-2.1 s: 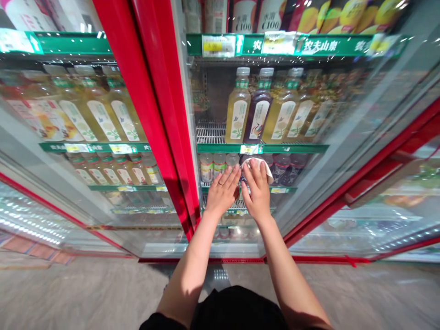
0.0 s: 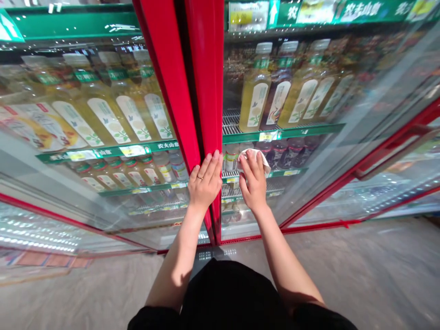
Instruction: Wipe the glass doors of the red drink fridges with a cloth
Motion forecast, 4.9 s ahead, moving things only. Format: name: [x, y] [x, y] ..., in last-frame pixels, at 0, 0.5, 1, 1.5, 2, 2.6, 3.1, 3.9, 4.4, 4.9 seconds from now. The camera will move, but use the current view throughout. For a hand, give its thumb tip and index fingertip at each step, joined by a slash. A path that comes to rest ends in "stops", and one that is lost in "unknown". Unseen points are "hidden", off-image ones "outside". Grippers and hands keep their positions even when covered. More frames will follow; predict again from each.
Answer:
white cleaning cloth: [254, 161] [242, 165] [238, 166] [242, 163] [253, 158] [260, 162] [269, 162] [289, 158] [298, 156] [299, 157]
left hand: [214, 174]/[222, 158] [212, 180]/[217, 165] [213, 180]/[219, 166] [215, 181]/[219, 168] [217, 183]/[222, 168] [235, 181]/[241, 165] [245, 179]/[253, 161] [250, 176]/[249, 159] [252, 176]/[249, 159] [266, 171]/[269, 156]
right hand: [242, 173]/[242, 155] [233, 175]/[229, 160] [231, 178]/[224, 165] [233, 175]/[229, 162] [242, 172]/[238, 157] [249, 177]/[245, 162] [259, 177]/[254, 162] [273, 175]/[272, 159] [282, 172]/[286, 155] [284, 172]/[288, 156]

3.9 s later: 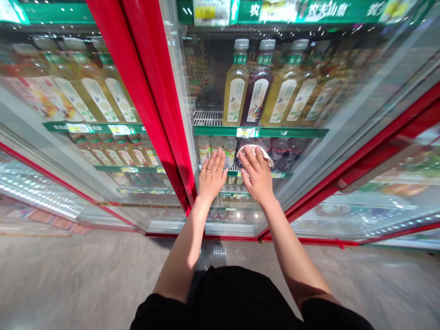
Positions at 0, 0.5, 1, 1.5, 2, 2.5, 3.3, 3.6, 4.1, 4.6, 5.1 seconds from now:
white cleaning cloth: [256, 155] [265, 154] [268, 156] [276, 158] [285, 158] [294, 160] [320, 159] [316, 162] [334, 163] [345, 162] [349, 166]
left hand: [224, 170]/[224, 153] [226, 170]/[223, 152] [241, 168]/[240, 152] [239, 168]/[237, 152] [240, 168]/[237, 154] [252, 174]/[259, 159] [267, 173]/[276, 159] [264, 172]/[273, 159] [286, 177]/[301, 163] [302, 177]/[317, 163] [324, 180]/[341, 161]
right hand: [242, 171]/[239, 153] [251, 168]/[251, 151] [254, 170]/[255, 152] [262, 172]/[262, 156] [271, 172]/[273, 156] [280, 174]/[281, 158] [302, 170]/[308, 155] [301, 174]/[302, 161] [315, 175]/[320, 161] [332, 173]/[334, 160] [356, 158]/[355, 154]

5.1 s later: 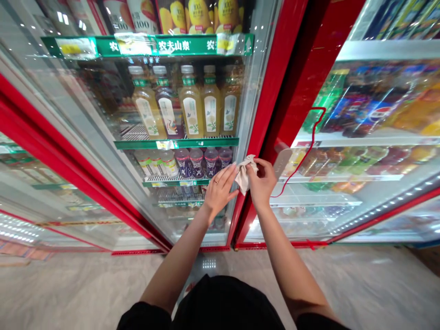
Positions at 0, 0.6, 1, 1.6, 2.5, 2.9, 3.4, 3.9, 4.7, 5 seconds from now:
white cleaning cloth: [245, 172] [248, 172] [251, 168] [251, 169] [243, 169] [247, 164] [245, 163] [240, 164] [236, 166] [245, 164]
left hand: [236, 186]/[234, 168] [244, 175]/[252, 164] [244, 174]/[256, 164] [249, 176]/[259, 162] [239, 175]/[249, 170] [243, 170]/[251, 165] [239, 170]/[252, 161] [235, 172]/[247, 162] [232, 175]/[242, 168] [238, 175]/[250, 168]
right hand: [249, 164]/[251, 161] [250, 172]/[252, 166] [257, 176]/[252, 167] [247, 200]/[244, 181] [245, 202]/[243, 182] [244, 202]/[242, 183] [243, 202]/[242, 183] [242, 202]/[242, 184] [239, 201]/[242, 185] [236, 199]/[243, 184]

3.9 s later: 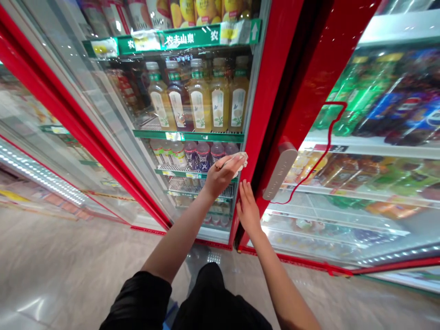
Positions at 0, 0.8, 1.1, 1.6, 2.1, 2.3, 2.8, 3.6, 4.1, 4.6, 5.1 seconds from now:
white cleaning cloth: [241, 161] [236, 162] [244, 162] [239, 162] [236, 166] [237, 169] [234, 166] [239, 164] [244, 166] [249, 167] [248, 168]
left hand: [235, 168]/[247, 159] [231, 171]/[241, 165] [236, 172]/[249, 166] [234, 172]/[246, 163] [229, 175]/[241, 169] [230, 176]/[242, 171] [226, 174]/[236, 167] [233, 174]/[241, 165] [243, 180]/[253, 175] [240, 168]/[256, 161] [238, 170]/[259, 168]
right hand: [241, 201]/[241, 182] [239, 200]/[242, 184] [237, 197]/[244, 183] [235, 193]/[246, 183] [238, 197]/[246, 183] [238, 198]/[246, 183] [238, 198]/[246, 183] [244, 191]/[244, 184] [244, 187]/[241, 186] stops

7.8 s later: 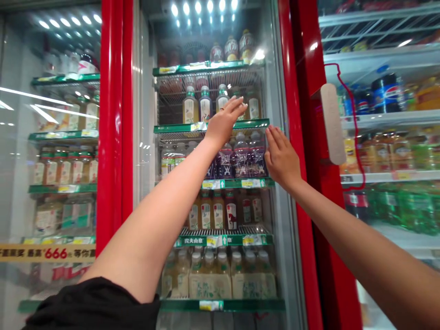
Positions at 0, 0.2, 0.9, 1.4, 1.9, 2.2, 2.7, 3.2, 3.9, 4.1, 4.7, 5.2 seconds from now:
white cleaning cloth: [239, 107] [236, 115] [231, 113] [216, 103] [220, 108] [223, 112] [217, 113] [208, 113] [199, 118] [193, 117] [179, 113] [172, 116]
left hand: [233, 121]/[252, 108] [226, 126]/[246, 110] [222, 127]/[240, 111] [207, 118]/[226, 107] unknown
right hand: [267, 150]/[264, 126] [267, 149]/[264, 126] [267, 151]/[264, 126] [233, 148]/[224, 124] [234, 149]/[224, 125] [233, 149]/[224, 125] [233, 149]/[224, 125] [234, 149]/[224, 125] [209, 145]/[204, 122] [207, 147]/[202, 122] [206, 148]/[200, 125] [204, 146]/[197, 122]

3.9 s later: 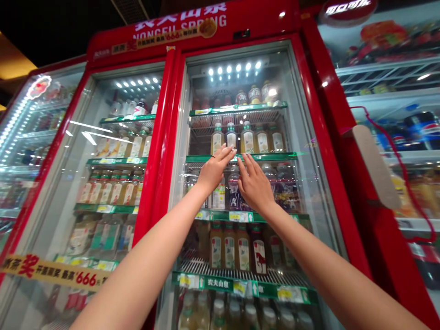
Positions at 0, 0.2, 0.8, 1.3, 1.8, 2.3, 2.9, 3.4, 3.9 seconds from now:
white cleaning cloth: [231, 152] [226, 151] [213, 147] [207, 150] [195, 148] [185, 150] [185, 158] [179, 163] [185, 162]
left hand: [216, 165]/[238, 149] [210, 164]/[233, 151] [204, 160]/[222, 147] [198, 162]/[214, 149] [188, 159]/[203, 147] [179, 162]/[191, 145] [181, 169]/[193, 151] [173, 172]/[186, 157] [177, 174]/[190, 158]
right hand: [240, 176]/[237, 156] [238, 179]/[235, 157] [237, 180]/[232, 159] [236, 178]/[231, 156] [215, 182]/[209, 163] stops

